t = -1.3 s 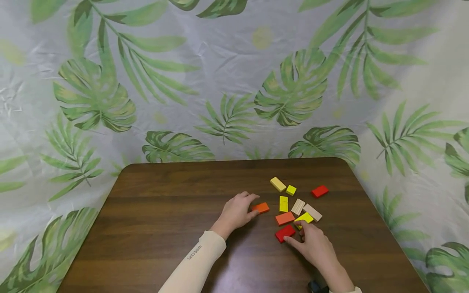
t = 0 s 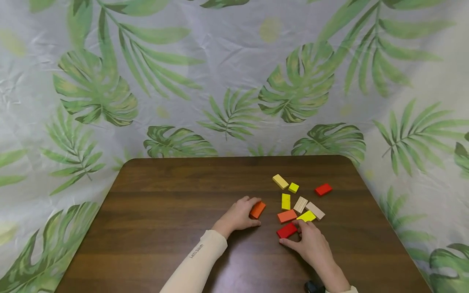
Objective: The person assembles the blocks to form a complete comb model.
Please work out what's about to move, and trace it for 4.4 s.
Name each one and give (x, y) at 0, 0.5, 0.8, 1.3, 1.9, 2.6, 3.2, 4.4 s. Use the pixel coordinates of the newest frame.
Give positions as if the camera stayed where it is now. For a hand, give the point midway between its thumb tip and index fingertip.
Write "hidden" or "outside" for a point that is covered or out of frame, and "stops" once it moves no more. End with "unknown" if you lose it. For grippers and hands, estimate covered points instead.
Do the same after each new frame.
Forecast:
orange rectangular block: (257, 210) (258, 210) (258, 210) (255, 209) (234, 191) (228, 188) stops
left hand: (265, 210) (263, 208) (264, 208) (262, 209) (241, 192) (234, 189) stops

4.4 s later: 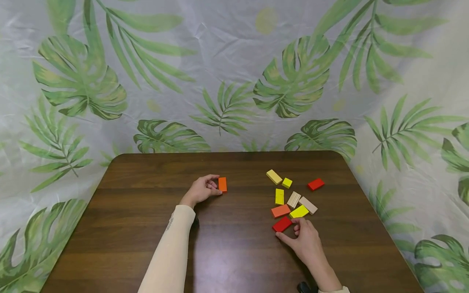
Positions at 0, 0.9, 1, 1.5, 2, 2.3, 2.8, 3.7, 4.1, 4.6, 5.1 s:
red rectangular block: (282, 225) (280, 222) (277, 220) (266, 214) (252, 208) (245, 205) (237, 204) (229, 201) (228, 200) stops
right hand: (288, 226) (286, 223) (284, 222) (273, 215) (260, 209) (252, 206) (244, 204) (236, 201) (234, 200) stops

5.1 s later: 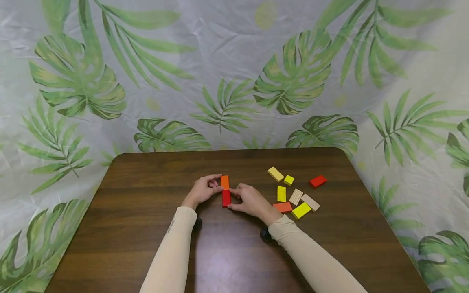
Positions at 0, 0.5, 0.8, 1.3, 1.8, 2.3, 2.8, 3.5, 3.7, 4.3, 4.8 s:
right hand: (233, 197) (232, 197) (232, 197) (232, 196) (232, 196) (231, 197) (248, 184) (276, 174) stops

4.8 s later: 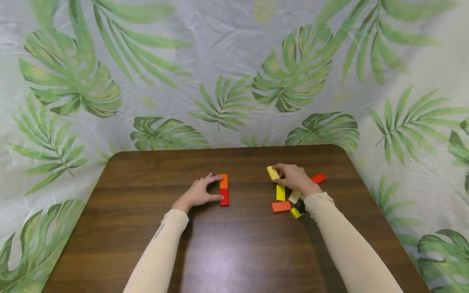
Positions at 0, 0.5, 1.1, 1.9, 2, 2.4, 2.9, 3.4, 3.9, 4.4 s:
pale yellow rectangular block: (273, 173) (273, 173) (272, 173) (273, 174) (273, 174) (274, 174) (274, 173) (273, 172) (266, 175) (259, 184)
right hand: (277, 174) (279, 173) (277, 172) (278, 175) (278, 175) (279, 175) (280, 173) (278, 173) (272, 176) (264, 183)

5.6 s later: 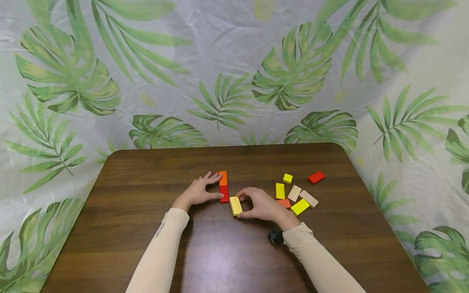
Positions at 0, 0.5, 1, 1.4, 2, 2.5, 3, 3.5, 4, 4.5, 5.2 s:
pale yellow rectangular block: (236, 206) (231, 210) (227, 210) stops
right hand: (242, 205) (236, 210) (233, 210) (232, 212) (231, 212) (231, 211) (231, 211) (231, 210) (230, 209) (230, 209) (245, 198)

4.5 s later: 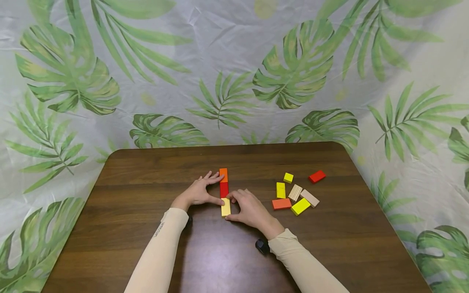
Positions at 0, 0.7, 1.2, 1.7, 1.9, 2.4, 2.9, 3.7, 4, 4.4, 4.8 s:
small yellow square block: (288, 177) (288, 177) (288, 177) (288, 177) (288, 177) (288, 177) (288, 177) (286, 175) (282, 175) (275, 177) (268, 184)
right hand: (231, 208) (246, 197) (273, 179) (290, 177) (293, 177) (296, 179) (295, 180) (294, 178) (291, 179) (284, 180) (276, 186)

